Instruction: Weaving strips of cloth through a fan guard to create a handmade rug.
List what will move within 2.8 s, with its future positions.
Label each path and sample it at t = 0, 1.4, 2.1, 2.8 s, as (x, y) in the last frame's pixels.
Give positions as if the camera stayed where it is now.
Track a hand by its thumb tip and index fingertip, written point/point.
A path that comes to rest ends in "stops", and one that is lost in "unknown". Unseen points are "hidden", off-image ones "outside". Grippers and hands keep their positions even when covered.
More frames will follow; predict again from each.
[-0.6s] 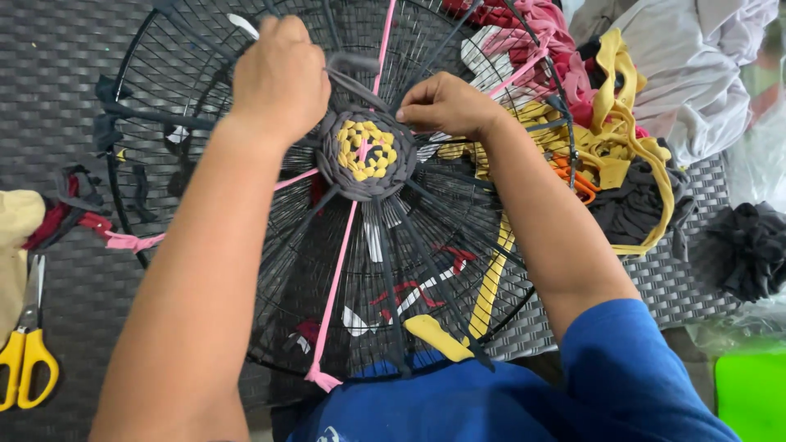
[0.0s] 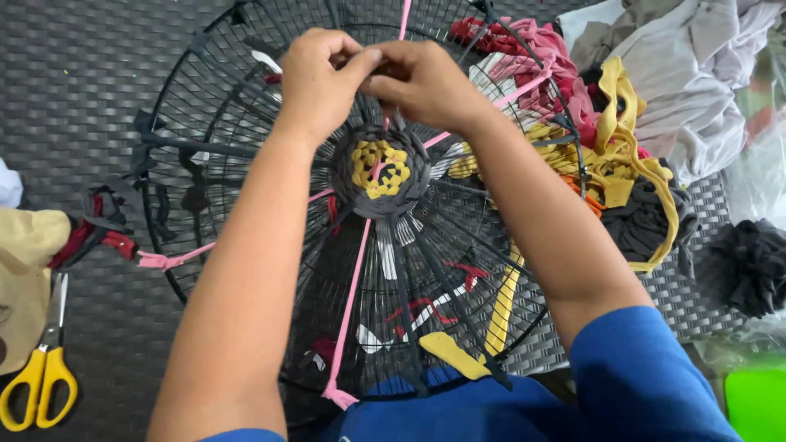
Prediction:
dark gray cloth strip: (372, 76) (338, 109) (313, 115) (309, 137)
left hand: (371, 55)/(362, 65) (306, 106)/(323, 102) (299, 131)/(305, 115) (294, 134)/(289, 104)
right hand: (377, 85)/(364, 71) (387, 88)/(382, 88) (374, 106)/(368, 97) (332, 137)/(320, 130)

